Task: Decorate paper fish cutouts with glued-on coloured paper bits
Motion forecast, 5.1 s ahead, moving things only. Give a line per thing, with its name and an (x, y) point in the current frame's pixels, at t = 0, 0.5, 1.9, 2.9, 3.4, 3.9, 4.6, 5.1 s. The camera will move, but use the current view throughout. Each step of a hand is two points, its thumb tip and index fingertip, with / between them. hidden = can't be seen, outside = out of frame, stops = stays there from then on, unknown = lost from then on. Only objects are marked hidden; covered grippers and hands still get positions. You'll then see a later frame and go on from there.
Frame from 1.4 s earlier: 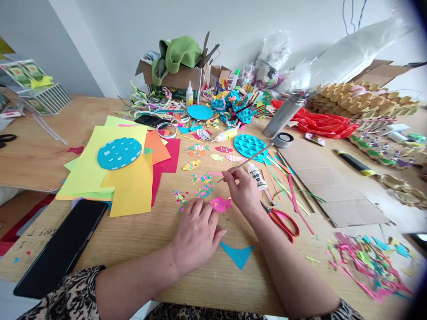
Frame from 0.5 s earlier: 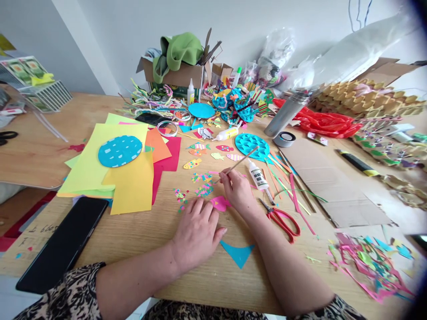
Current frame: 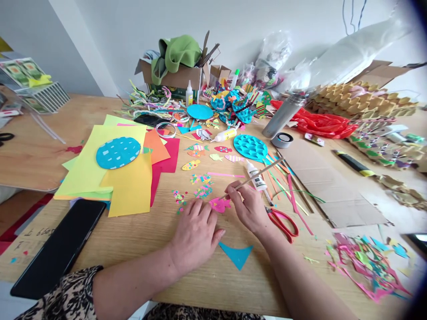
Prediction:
thin wooden stick: (252, 178) (244, 181) (261, 179) (265, 200) (263, 201) (261, 201) stops
right hand: (229, 187)/(227, 195) (227, 191)/(226, 200) (233, 186)/(229, 192) (230, 203)/(227, 206) (228, 204)/(225, 207) stops

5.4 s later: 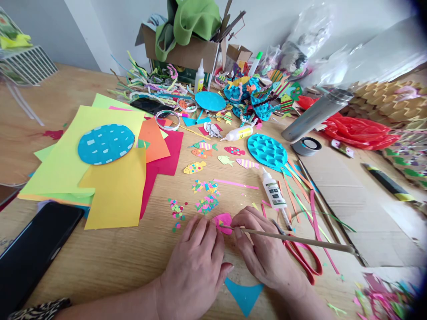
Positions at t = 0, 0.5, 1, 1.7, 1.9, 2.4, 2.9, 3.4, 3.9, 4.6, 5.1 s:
thin wooden stick: (287, 238) (285, 237) (280, 232) (277, 226) (277, 226) (281, 216) (303, 210) (291, 198) (260, 178) (259, 179) (277, 184)
right hand: (238, 229)/(233, 235) (238, 228)/(234, 236) (236, 227)/(232, 234) (236, 224)/(234, 234) (235, 224)/(234, 234) (241, 220)/(238, 230) (255, 210)/(248, 219) (245, 196)/(239, 198) (229, 183)/(228, 192) (231, 182)/(229, 188) (241, 184)/(235, 189)

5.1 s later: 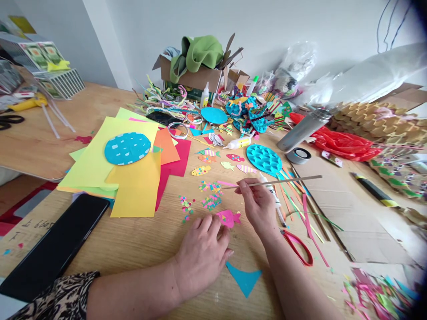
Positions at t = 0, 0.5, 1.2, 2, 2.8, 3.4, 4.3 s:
thin wooden stick: (270, 182) (264, 184) (251, 188) (287, 219) (279, 217) (272, 217) (270, 218)
right hand: (241, 182)/(237, 187) (241, 187)/(234, 195) (228, 191)/(226, 198) (252, 214)/(246, 219) (249, 215)/(242, 222) (246, 215)/(242, 222) (244, 215)/(240, 223)

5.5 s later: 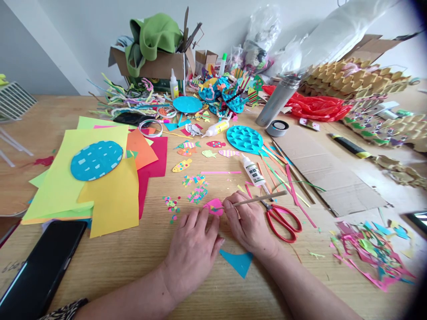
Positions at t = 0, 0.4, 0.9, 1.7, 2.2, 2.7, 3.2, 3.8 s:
thin wooden stick: (250, 201) (250, 201) (252, 200) (253, 198) (257, 195) (257, 193) (261, 194) (274, 208)
right hand: (227, 203)/(224, 212) (227, 202)/(226, 212) (227, 202)/(227, 212) (229, 201)/(228, 212) (230, 199)/(228, 208) (231, 198)/(228, 208) (234, 199)/(230, 207) (238, 194)/(231, 189)

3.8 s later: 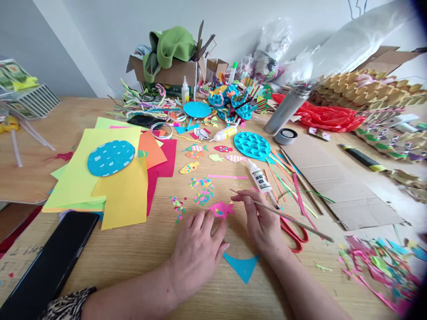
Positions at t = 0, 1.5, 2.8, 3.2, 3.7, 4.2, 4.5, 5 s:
thin wooden stick: (280, 214) (257, 171) (231, 160) (223, 160) (217, 164) (220, 166) (215, 166) (212, 172)
left hand: (226, 243)/(225, 220) (228, 245)/(224, 224) (224, 241)/(218, 227) stops
right hand: (245, 199)/(238, 193) (232, 175)/(228, 186) (209, 169)/(208, 178) (206, 169)/(206, 178) (203, 172)/(203, 180) (203, 172)/(201, 180) (198, 175)/(199, 185) (197, 179)/(197, 189)

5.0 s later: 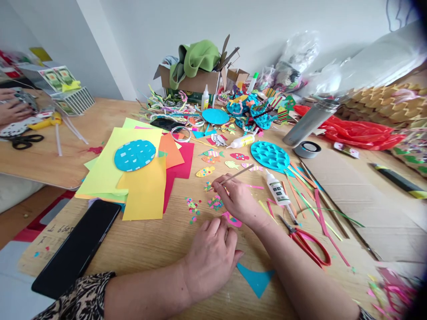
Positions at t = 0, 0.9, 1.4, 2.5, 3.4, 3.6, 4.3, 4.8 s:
thin wooden stick: (232, 178) (230, 176) (237, 171) (274, 201) (280, 206) stops
left hand: (240, 252)/(232, 233) (241, 253)/(231, 235) (241, 253)/(231, 235) (238, 251)/(241, 225) stops
right hand: (216, 183)/(215, 193) (217, 184)/(219, 196) (222, 180)/(222, 191) (252, 207)/(252, 218) (256, 209)/(252, 216) stops

